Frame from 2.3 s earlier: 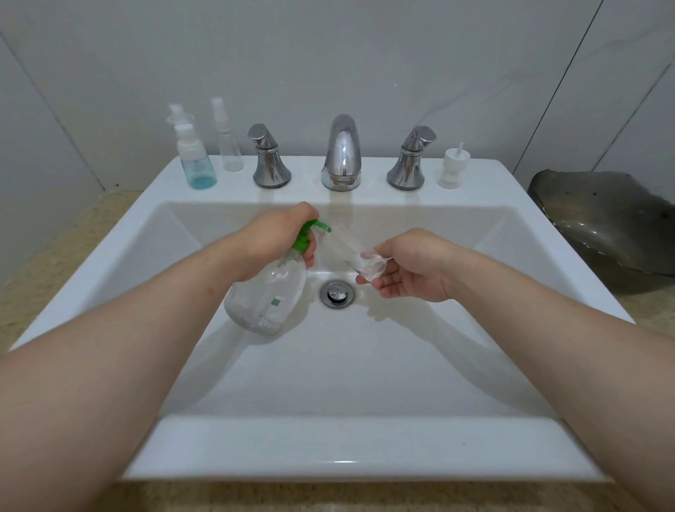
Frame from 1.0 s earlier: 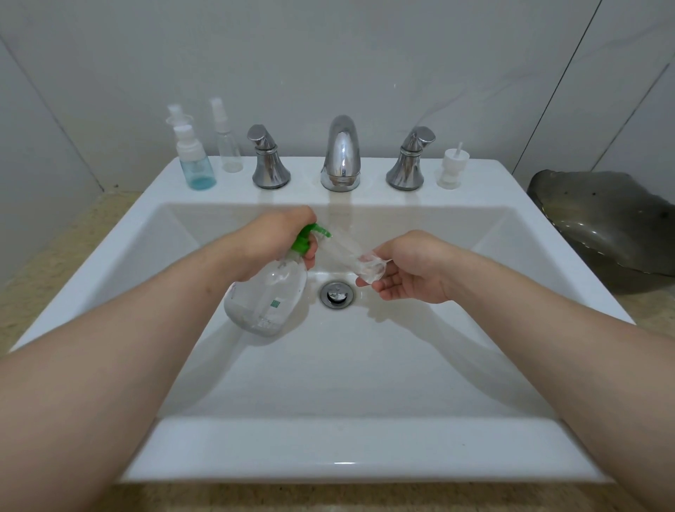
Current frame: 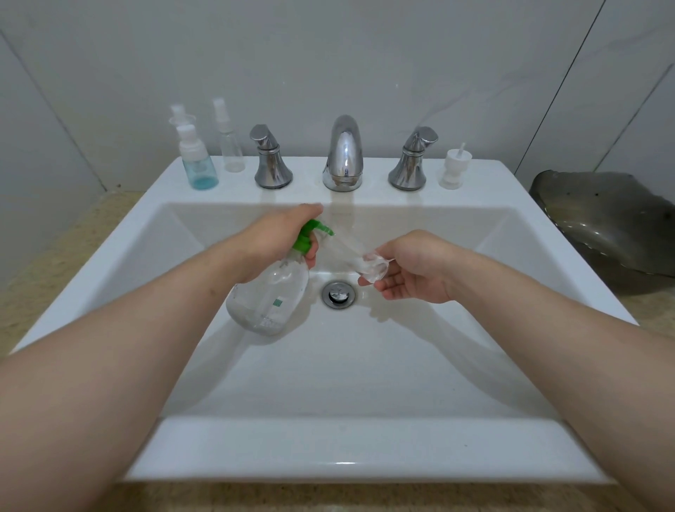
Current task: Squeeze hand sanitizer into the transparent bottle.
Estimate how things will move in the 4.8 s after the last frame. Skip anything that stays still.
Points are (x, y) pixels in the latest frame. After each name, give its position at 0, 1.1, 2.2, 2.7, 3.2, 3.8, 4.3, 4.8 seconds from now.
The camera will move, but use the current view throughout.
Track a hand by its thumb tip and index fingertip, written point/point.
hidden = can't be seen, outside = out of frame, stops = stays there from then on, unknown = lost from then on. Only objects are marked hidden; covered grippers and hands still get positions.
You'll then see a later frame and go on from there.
left hand: (319, 208)/(311, 256) (313, 219)/(307, 255) (311, 219)/(310, 254) (318, 214)/(321, 252) (321, 207)/(317, 238) (325, 209)/(320, 252) stops

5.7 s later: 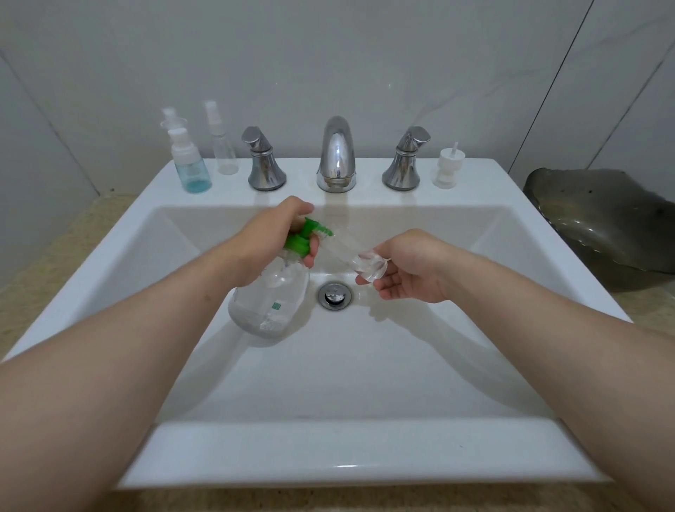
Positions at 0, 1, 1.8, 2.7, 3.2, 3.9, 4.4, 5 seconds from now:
left hand: (311, 208)/(315, 251) (320, 201)/(323, 265) (315, 206)/(313, 258) (315, 191)/(312, 258) (311, 216)/(308, 259) (317, 209)/(310, 257) (314, 209)/(310, 255) (312, 214)/(309, 257)
right hand: (370, 260)/(359, 270) (391, 257)/(372, 258) (381, 258)/(365, 264) (377, 258)/(363, 263) stops

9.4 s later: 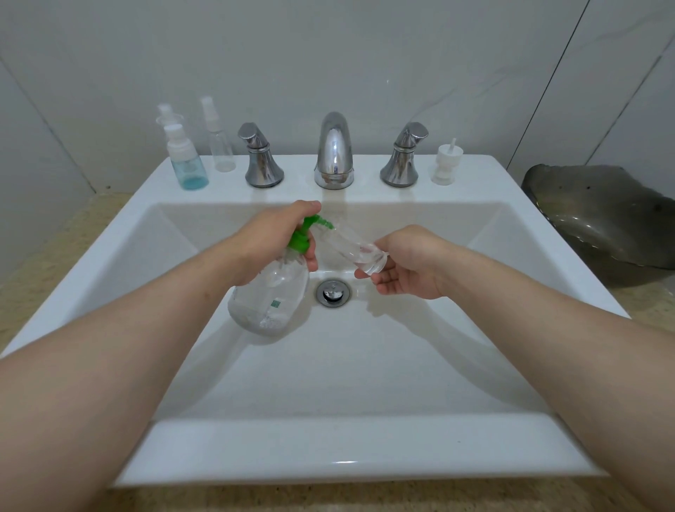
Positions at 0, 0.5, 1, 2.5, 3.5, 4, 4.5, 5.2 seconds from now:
left hand: (318, 204)/(311, 254) (309, 214)/(311, 250) (319, 203)/(314, 254) (313, 195)/(314, 253) (317, 202)/(316, 252) (311, 212)/(313, 250) (309, 214)/(312, 249) (316, 208)/(313, 250)

